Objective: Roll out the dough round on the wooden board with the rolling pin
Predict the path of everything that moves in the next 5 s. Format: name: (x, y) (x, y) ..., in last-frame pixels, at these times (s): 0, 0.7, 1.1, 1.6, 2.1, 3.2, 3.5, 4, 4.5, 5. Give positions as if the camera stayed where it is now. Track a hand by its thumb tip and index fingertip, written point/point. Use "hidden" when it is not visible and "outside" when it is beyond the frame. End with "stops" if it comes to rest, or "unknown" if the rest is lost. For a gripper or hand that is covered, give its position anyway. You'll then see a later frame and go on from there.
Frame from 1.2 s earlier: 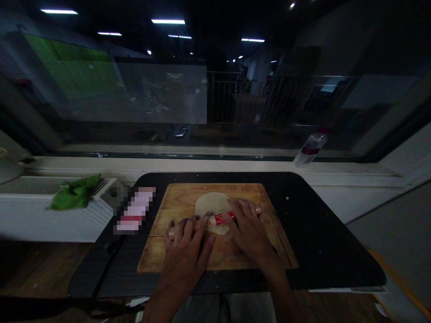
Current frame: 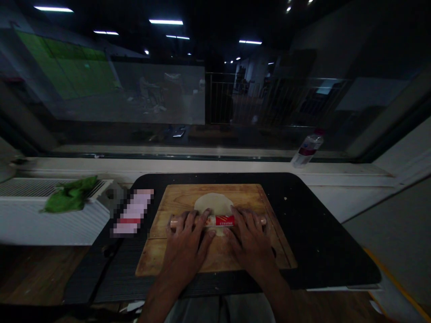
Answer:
wooden rolling pin with red label: (218, 221) (217, 220) (217, 223) (215, 228) (217, 222) (220, 228) (217, 221) (218, 230) (218, 224) (216, 216)
left hand: (208, 229)/(209, 211) (204, 224)/(206, 209) (201, 226)/(205, 210) (200, 240)/(202, 220) (200, 219)/(202, 206) (203, 224)/(207, 211) stops
right hand: (228, 227)/(230, 207) (229, 229)/(230, 208) (228, 228)/(229, 209) (227, 228)/(229, 209) (227, 228)/(229, 209) (228, 240)/(232, 217) (226, 221)/(229, 205) (227, 250)/(230, 225) (230, 230)/(231, 210) (226, 213)/(227, 200)

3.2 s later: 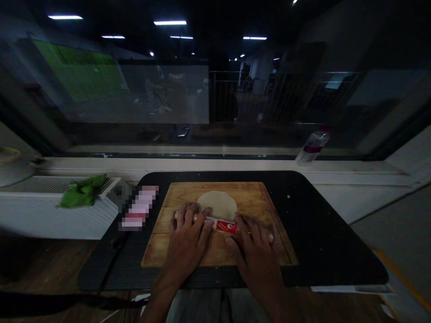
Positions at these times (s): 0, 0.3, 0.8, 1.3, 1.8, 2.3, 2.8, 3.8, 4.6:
wooden rolling pin with red label: (222, 225) (219, 218) (220, 227) (220, 221) (218, 214) (218, 212) (216, 209) (220, 221) (220, 219)
right hand: (230, 237)/(234, 215) (228, 219)/(231, 203) (229, 247)/(232, 222) (232, 228)/(233, 208) (227, 211)/(229, 198) (225, 203)/(226, 194) (223, 198)/(224, 190) (230, 235)/(231, 215) (228, 224)/(231, 207)

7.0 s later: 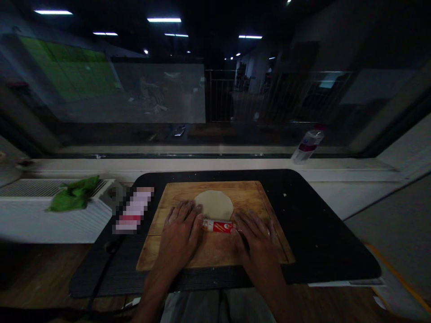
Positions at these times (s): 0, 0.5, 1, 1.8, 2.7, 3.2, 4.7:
left hand: (199, 216)/(202, 206) (201, 217)/(204, 205) (204, 219)/(205, 204) (205, 220)/(207, 206) (204, 227)/(204, 211) (203, 217)/(205, 204) (204, 235)/(209, 215)
right hand: (235, 230)/(230, 217) (233, 218)/(230, 208) (232, 216)/(230, 206) (231, 225)/(231, 206) stops

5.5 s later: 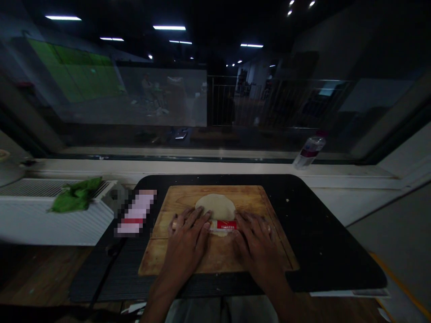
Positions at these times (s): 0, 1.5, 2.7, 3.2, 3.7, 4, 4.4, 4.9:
wooden rolling pin with red label: (220, 225) (219, 220) (218, 210) (219, 224) (219, 228) (219, 222) (219, 218) (218, 209)
left hand: (205, 224)/(211, 213) (208, 220)/(211, 207) (202, 207)/(207, 200) (202, 228)/(207, 216) (207, 230)/(209, 215) (214, 225)/(213, 209) (217, 221)/(216, 205) (213, 211)/(212, 197)
right hand: (238, 230)/(233, 212) (237, 215)/(231, 206) (233, 201)/(232, 194) (238, 222)/(235, 210) (238, 230)/(235, 213) (232, 223)/(230, 207) (229, 215)/(227, 202) (226, 208)/(227, 195)

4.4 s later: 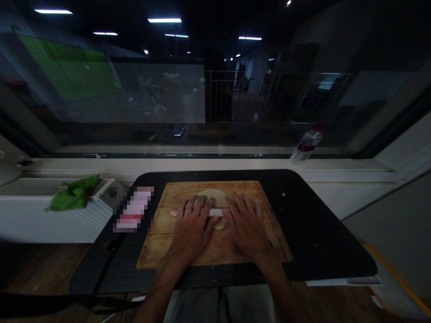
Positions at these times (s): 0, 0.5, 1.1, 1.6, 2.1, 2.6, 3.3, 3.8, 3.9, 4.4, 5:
wooden rolling pin with red label: (216, 213) (215, 205) (214, 216) (216, 236) (214, 221) (214, 209) (213, 208) (206, 201) (206, 199) (208, 197) (209, 209)
left hand: (214, 216)/(213, 200) (210, 207)/(209, 193) (200, 217)/(198, 209) (200, 239)/(200, 219) (202, 224)/(203, 206) (204, 209)/(202, 194) (210, 228)/(204, 208) (203, 210)/(197, 195) (201, 206)/(196, 191) (199, 204)/(196, 192) (202, 216)/(199, 203)
right hand: (226, 210)/(224, 197) (223, 203)/(224, 191) (230, 223)/(230, 205) (228, 244)/(226, 220) (229, 221)/(226, 205) (226, 206)/(224, 195) (216, 183)/(218, 178) (208, 176)/(214, 172) (208, 175)/(214, 171) (210, 177)/(212, 173) (219, 197)/(220, 189)

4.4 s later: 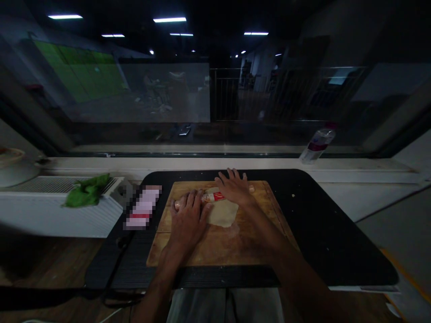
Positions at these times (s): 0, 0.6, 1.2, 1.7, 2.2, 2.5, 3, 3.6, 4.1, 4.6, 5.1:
wooden rolling pin with red label: (214, 196) (216, 209) (221, 220) (218, 213) (217, 204) (218, 202) (218, 201) (217, 193) (238, 177) (237, 181) (232, 183)
left hand: (206, 203)/(202, 191) (209, 215)/(206, 203) (208, 220)/(210, 207) (209, 216)/(210, 201) (211, 209)/(211, 196) (212, 211)/(211, 195) (214, 216)/(209, 194) (204, 207)/(192, 187) (200, 206)/(199, 204) (204, 210)/(203, 199) (217, 224)/(214, 203)
right hand: (216, 177)/(219, 173) (226, 197)/(226, 189) (231, 232)/(228, 211) (229, 212)/(225, 198) (224, 189)/(226, 181) (221, 184)/(223, 184) (224, 200)/(219, 194) (228, 197)/(222, 190) (239, 185)/(240, 183) (237, 188)/(237, 191) (231, 188)/(234, 188)

